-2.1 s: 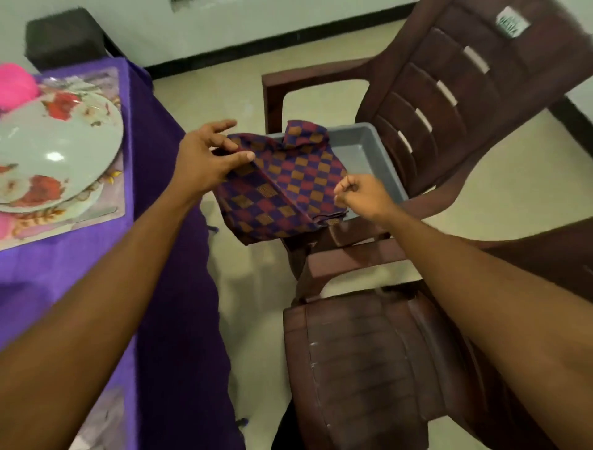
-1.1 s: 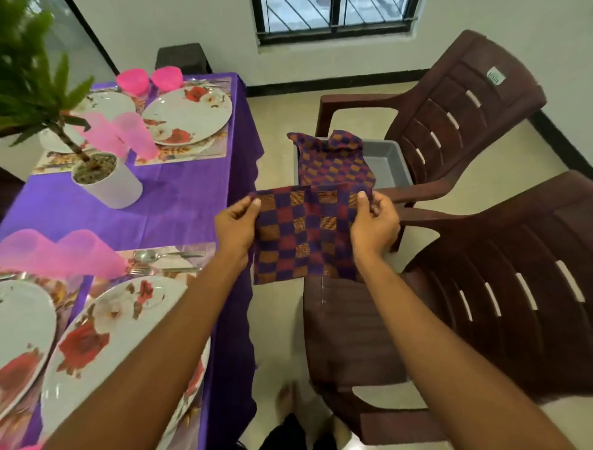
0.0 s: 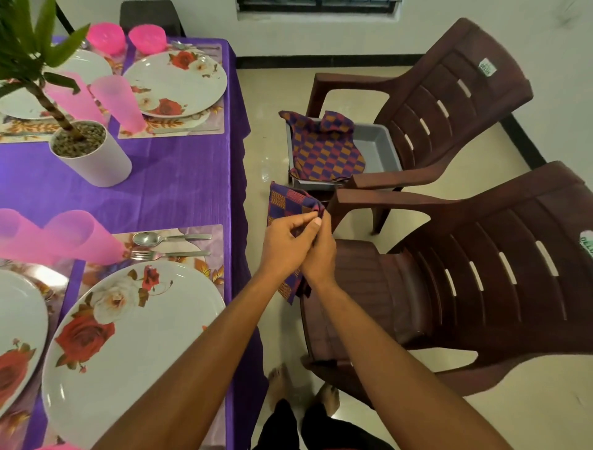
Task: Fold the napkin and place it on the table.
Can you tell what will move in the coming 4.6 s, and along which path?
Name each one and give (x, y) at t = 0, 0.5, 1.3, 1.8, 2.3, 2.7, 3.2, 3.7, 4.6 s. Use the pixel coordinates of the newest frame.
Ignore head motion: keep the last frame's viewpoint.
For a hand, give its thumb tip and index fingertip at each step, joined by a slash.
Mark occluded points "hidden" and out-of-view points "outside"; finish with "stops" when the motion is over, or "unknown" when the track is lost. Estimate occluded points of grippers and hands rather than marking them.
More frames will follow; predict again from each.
purple checkered cloth napkin: (290, 227) (311, 231) (304, 269) (311, 268) (324, 267) (321, 260) (249, 212) (166, 189) (182, 201)
left hand: (315, 219)/(316, 208) (285, 226)/(290, 225) (284, 265)/(278, 243) (276, 245)/(275, 244) (310, 286)/(304, 244) (302, 278)/(288, 233) (225, 229)/(217, 186) (150, 200)/(140, 175) (172, 217)/(160, 190)
right hand: (302, 225)/(308, 210) (335, 213)/(338, 198) (324, 265)/(323, 257) (331, 248)/(329, 241) (339, 246)/(335, 232) (340, 247)/(333, 233) (271, 218)/(271, 189) (183, 198)/(190, 170) (190, 202)/(197, 185)

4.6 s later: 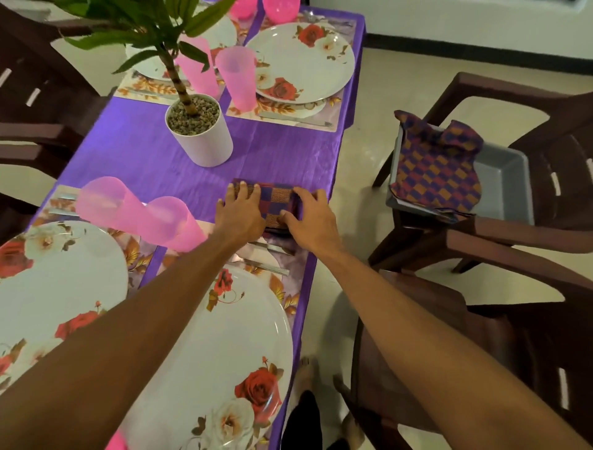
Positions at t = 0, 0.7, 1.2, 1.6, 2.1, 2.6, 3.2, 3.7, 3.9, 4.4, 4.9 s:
purple checkered cloth napkin: (273, 205) (258, 213) stops
purple checkered cloth napkin: (436, 171) (436, 171) (436, 171) (442, 169) (439, 173) (463, 159) (466, 165) (449, 246) (453, 274) (450, 288) (398, 349)
left hand: (258, 218)/(253, 184) (396, 261)/(401, 249) (413, 190)/(415, 189) (423, 175)/(416, 166) (427, 163)/(413, 155) (445, 137)/(450, 136) (462, 132)/(488, 119) (402, 181)/(400, 181) (378, 211)/(381, 216) (378, 230)/(370, 213) (424, 296)/(416, 277)
right hand: (283, 211)/(294, 191) (463, 263)/(457, 260) (486, 189)/(482, 196) (481, 197)/(479, 203) (483, 197)/(482, 203) (484, 195)/(481, 200) (496, 213)/(500, 209) (539, 231)/(548, 222) (564, 241)/(572, 244) (586, 241)/(583, 245) (451, 293)/(449, 288)

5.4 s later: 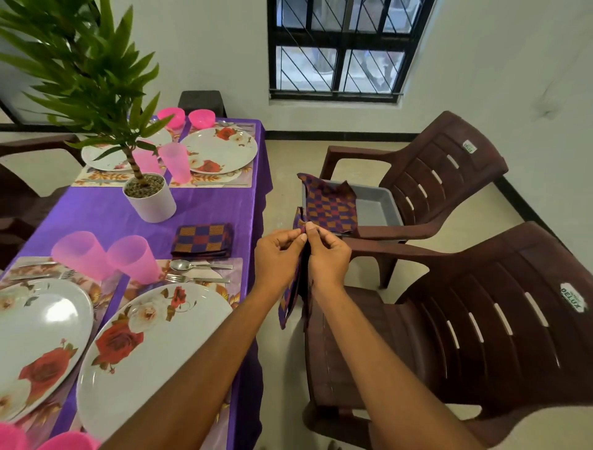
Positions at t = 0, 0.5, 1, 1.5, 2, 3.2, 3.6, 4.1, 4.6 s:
purple checkered cloth napkin: (296, 274) (307, 284) (317, 266) (295, 292) (297, 283) (329, 281) (292, 245) (227, 190) (213, 191)
left hand: (302, 236)/(302, 227) (307, 238)/(316, 223) (294, 254)/(294, 249) (280, 254)/(266, 242) (274, 270)/(272, 263) (311, 293)/(301, 257) (267, 261)/(264, 233) (212, 203)/(218, 191) (203, 203)/(197, 193)
right hand: (311, 227)/(306, 225) (320, 250)/(318, 220) (336, 232)/(335, 215) (315, 292)/(316, 260) (317, 271)/(319, 267) (342, 271)/(338, 263) (303, 251)/(304, 233) (234, 202)/(236, 187) (219, 196)/(222, 182)

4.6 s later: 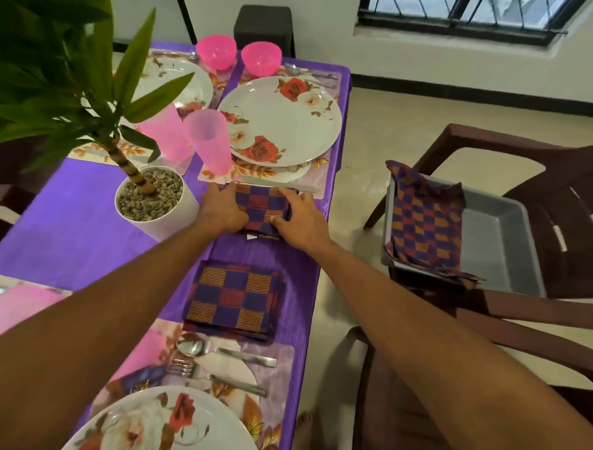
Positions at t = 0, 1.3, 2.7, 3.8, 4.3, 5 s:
purple checkered cloth napkin: (426, 225) (426, 225) (431, 222) (474, 240) (543, 288) outside
left hand: (243, 219)/(237, 197) (415, 296)/(414, 292) (427, 232)/(424, 225) (463, 222)/(460, 225) (531, 257)/(523, 237) (471, 368)/(468, 361)
right hand: (270, 215)/(278, 187) (499, 304)/(489, 300) (487, 264)/(489, 270) (493, 255)/(526, 235) (572, 254)/(576, 257) outside

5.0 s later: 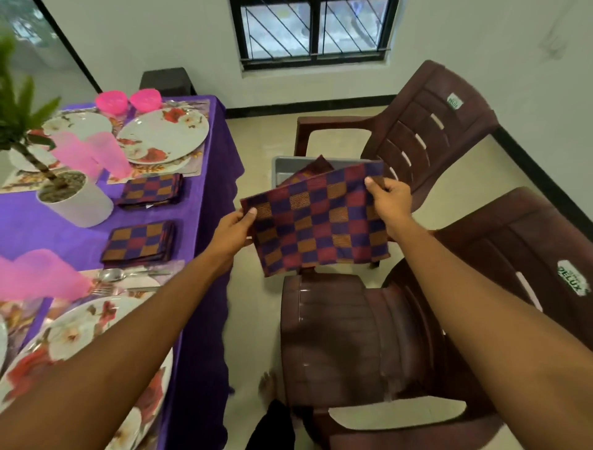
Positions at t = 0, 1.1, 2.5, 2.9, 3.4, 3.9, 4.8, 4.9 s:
purple checkered cloth napkin: (318, 220) (265, 266) (294, 253) (288, 245) (287, 274) (270, 294) (251, 311) (249, 314)
left hand: (254, 211)/(261, 214) (275, 226)/(285, 224) (269, 261)/(267, 263) (264, 276)/(248, 253) (279, 263)/(285, 259) (259, 275)/(258, 268) (233, 280)/(242, 275) (237, 281)/(246, 279)
right hand: (366, 178)/(362, 189) (283, 223)/(276, 223) (308, 202)/(306, 207) (305, 209)/(304, 213) (304, 208)/(313, 198) (288, 287)/(297, 256) (276, 300)/(277, 289) (259, 306)/(259, 284)

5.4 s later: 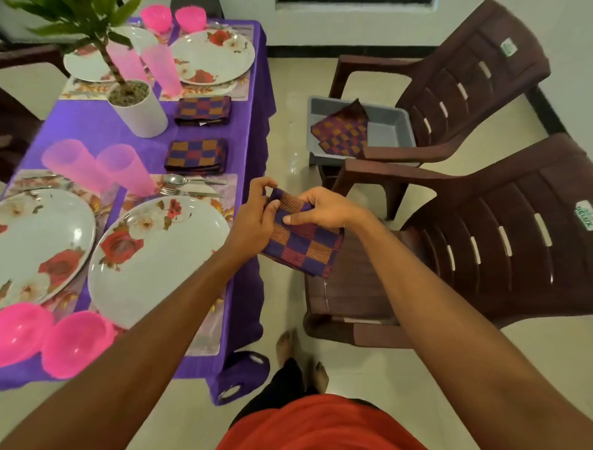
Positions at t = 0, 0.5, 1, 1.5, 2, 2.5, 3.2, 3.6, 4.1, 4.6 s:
purple checkered cloth napkin: (302, 236) (223, 269) outside outside outside (49, 151) (55, 150) (58, 151) (42, 149) (42, 149)
left hand: (275, 199)/(275, 186) (183, 278)/(191, 234) outside outside outside (23, 161)/(35, 139) (46, 156)/(45, 127) (46, 154)/(54, 139) outside (147, 236)/(156, 234)
right hand: (287, 219)/(288, 219) (237, 262)/(226, 251) (24, 298)/(28, 254) outside outside (63, 149)/(65, 139) (61, 149)/(69, 124) (54, 156)/(69, 141) (6, 142)/(16, 147) (188, 235)/(197, 233)

